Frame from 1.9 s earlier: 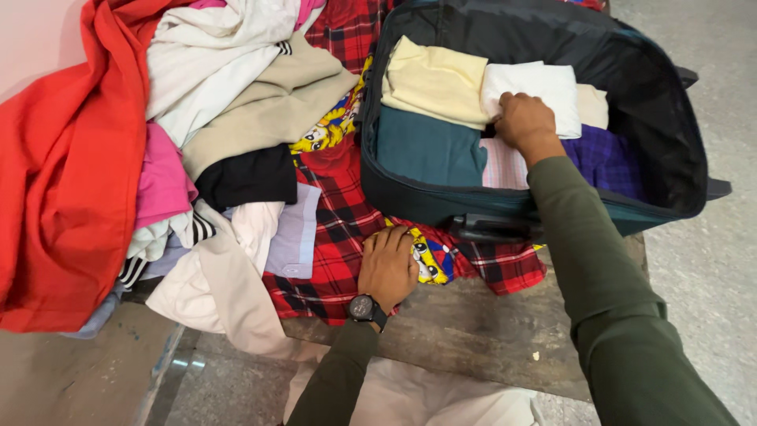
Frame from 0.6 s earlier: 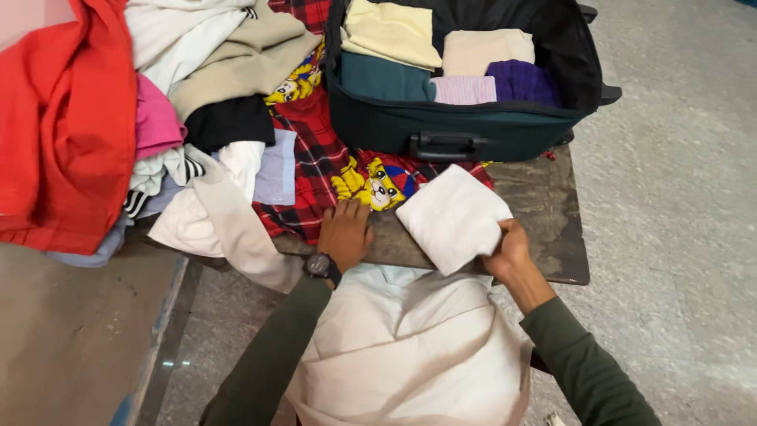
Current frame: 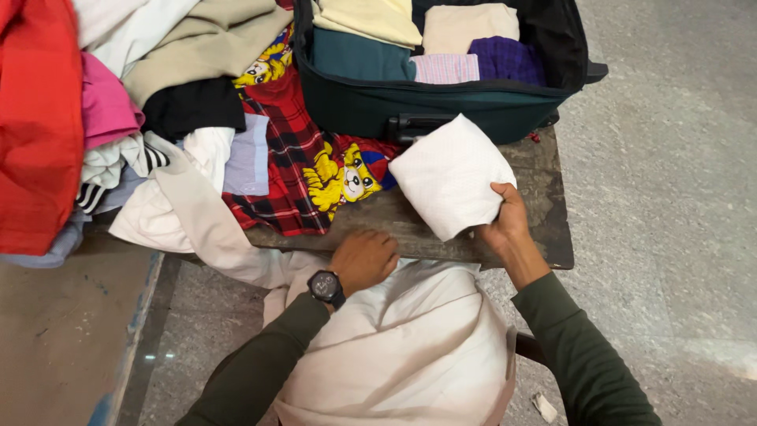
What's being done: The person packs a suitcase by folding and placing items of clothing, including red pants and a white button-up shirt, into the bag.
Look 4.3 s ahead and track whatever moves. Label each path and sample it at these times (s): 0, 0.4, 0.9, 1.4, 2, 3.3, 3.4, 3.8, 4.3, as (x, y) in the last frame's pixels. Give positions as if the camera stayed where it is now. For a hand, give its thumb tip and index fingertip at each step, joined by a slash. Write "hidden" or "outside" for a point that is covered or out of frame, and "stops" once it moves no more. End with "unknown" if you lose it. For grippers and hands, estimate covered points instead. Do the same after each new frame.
white dotted button-up shirt: (452, 176) (427, 198) (417, 207) (410, 222) (405, 201) stops
left hand: (394, 256)/(388, 248) (394, 244)/(389, 223) (384, 243)/(390, 213) (418, 249)/(397, 205) (314, 198)/(300, 178) (385, 250)/(389, 210) (384, 248)/(387, 212) (384, 247)/(386, 211) (380, 234)/(379, 210)
right hand: (493, 187)/(477, 178) (478, 193)/(464, 192) (450, 222)/(450, 197) (431, 235)/(435, 223) (496, 194)/(499, 189) (424, 233)/(438, 200) (423, 235)/(436, 202) (420, 235)/(440, 200) (433, 226)/(437, 206)

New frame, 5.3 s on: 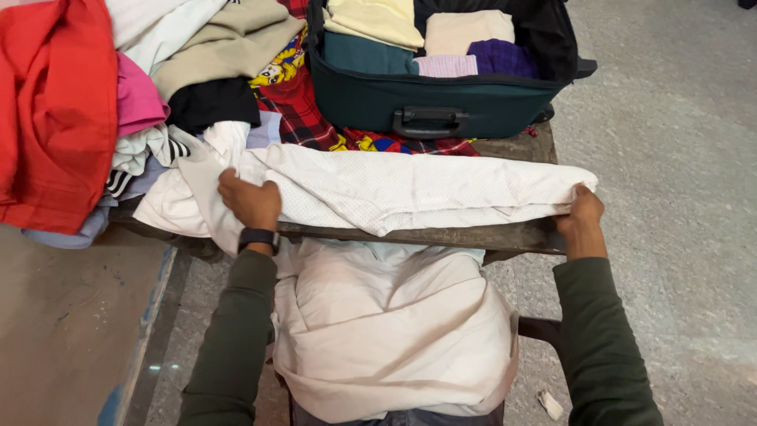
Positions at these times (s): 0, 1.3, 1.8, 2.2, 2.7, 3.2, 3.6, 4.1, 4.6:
white dotted button-up shirt: (408, 191) (421, 211) (419, 210) (413, 214) (418, 212) (417, 203) (416, 186) stops
left hand: (267, 184)/(236, 168) (310, 208)/(307, 197) (328, 209)/(327, 191) (325, 189)/(321, 183) (329, 187)/(324, 181) (333, 196)/(337, 186) (328, 147)/(319, 129) (354, 212)/(344, 182) (350, 225)/(346, 210)
right hand: (578, 184)/(571, 180) (571, 217)/(585, 215) (521, 195)/(528, 190) (469, 243)/(470, 219) (501, 221)/(504, 207) (519, 202)/(525, 196) (498, 180)/(509, 160) (485, 214)/(495, 186) (503, 201)/(502, 198)

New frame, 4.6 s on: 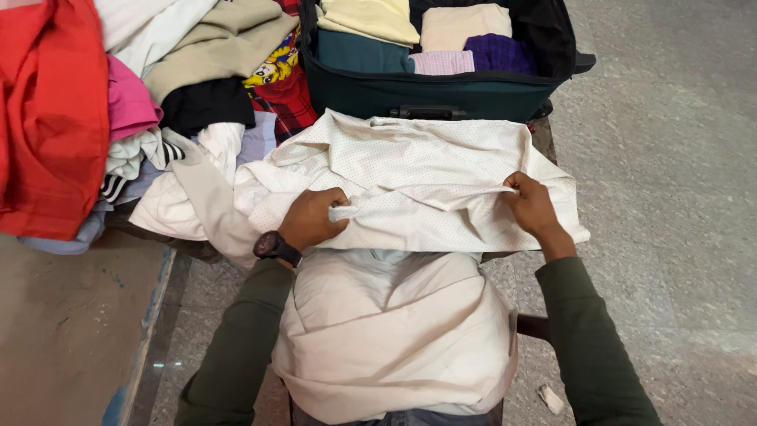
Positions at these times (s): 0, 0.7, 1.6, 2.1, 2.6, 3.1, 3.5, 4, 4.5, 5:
white dotted button-up shirt: (414, 187) (410, 207) (407, 209) (409, 204) (407, 202) (406, 203) (409, 199) (405, 200) (408, 200) (407, 207)
left hand: (348, 224)/(343, 209) (353, 227)/(350, 197) (363, 212)/(359, 192) (416, 237)/(405, 219) (411, 229)/(399, 227) (408, 232)/(398, 227) (408, 235)/(402, 225) (406, 231)/(403, 226) (392, 223)/(389, 219) (377, 204)/(379, 203)
right hand: (502, 196)/(501, 194) (511, 186)/(510, 193) (477, 206)/(470, 171) (426, 239)/(420, 206) (417, 233)/(416, 225) (417, 229)/(422, 227) (417, 226)/(414, 229) (416, 227)/(412, 219) (436, 212)/(432, 213) (415, 286)/(400, 273)

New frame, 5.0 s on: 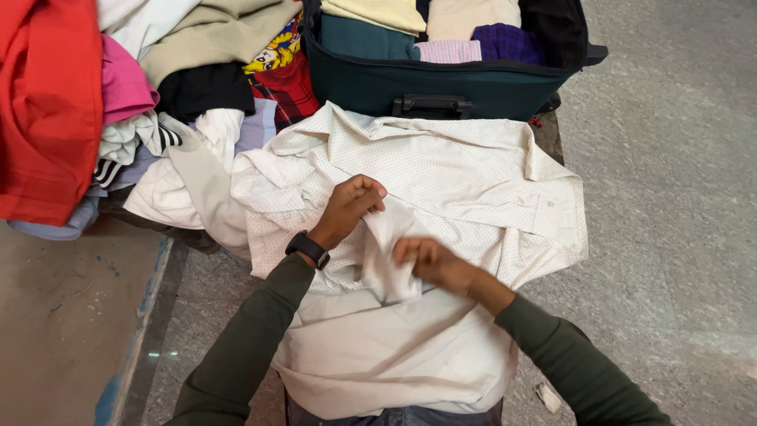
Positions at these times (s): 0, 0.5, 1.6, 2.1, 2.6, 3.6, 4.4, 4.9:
left hand: (381, 194)/(382, 193) (380, 227)/(379, 214) (360, 188)/(359, 183) (324, 167)/(320, 159) (395, 212)/(391, 184) (407, 209)/(399, 214) (410, 213)/(403, 217) (412, 215)/(407, 218)
right hand: (417, 279)/(402, 266) (379, 323)/(374, 327) (427, 227)/(427, 218) (462, 202)/(456, 199) (462, 205)/(450, 181) (424, 213)/(422, 211) stops

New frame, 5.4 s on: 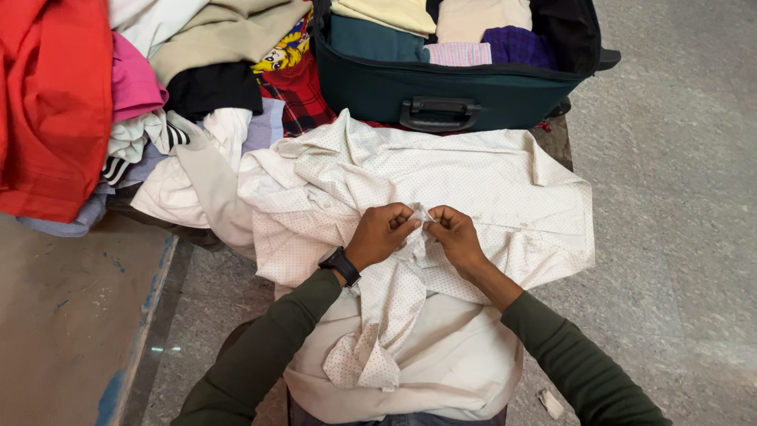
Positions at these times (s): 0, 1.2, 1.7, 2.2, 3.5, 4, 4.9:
left hand: (418, 223)/(412, 225) (408, 217)/(399, 234) (408, 221)/(398, 237) (394, 205)/(393, 220) (411, 252)/(405, 227) (338, 173)/(337, 171) (332, 192)/(319, 167)
right hand: (426, 224)/(423, 224) (418, 230)/(418, 224) (417, 232)/(418, 224) (440, 216)/(438, 212) (457, 225)/(444, 221) (401, 242)/(386, 238) (508, 200)/(517, 190)

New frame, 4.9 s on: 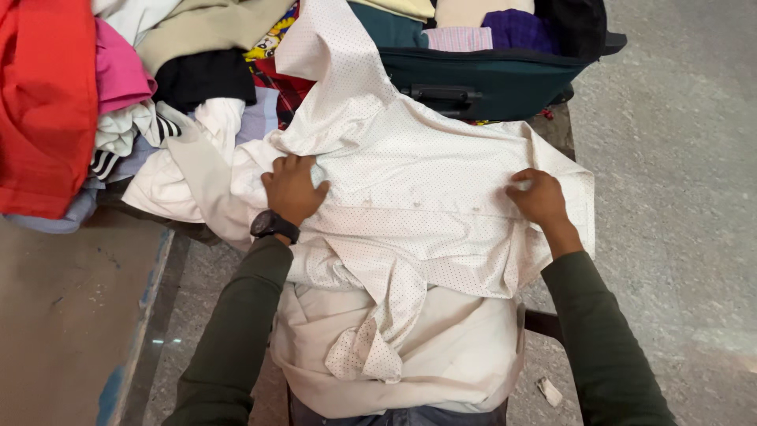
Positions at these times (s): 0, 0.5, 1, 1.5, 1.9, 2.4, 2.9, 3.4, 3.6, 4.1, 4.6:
left hand: (327, 186)/(313, 160) (293, 165)/(287, 140) (306, 160)/(301, 139) (336, 165)/(335, 160) (403, 210)/(409, 197) (377, 186)/(376, 188) (384, 184)/(392, 187) (340, 161)/(343, 165) (339, 166)/(337, 164) (351, 210)/(347, 185) (344, 205)/(340, 182)
right hand: (506, 191)/(515, 180) (517, 191)/(543, 164) (456, 207)/(454, 196) (402, 251)/(391, 227) (433, 207)/(425, 194) (416, 212)/(417, 189) (422, 209)/(418, 181) (394, 356)/(370, 339) (400, 329)/(380, 304) (525, 259)/(540, 239) (531, 202)/(545, 185)

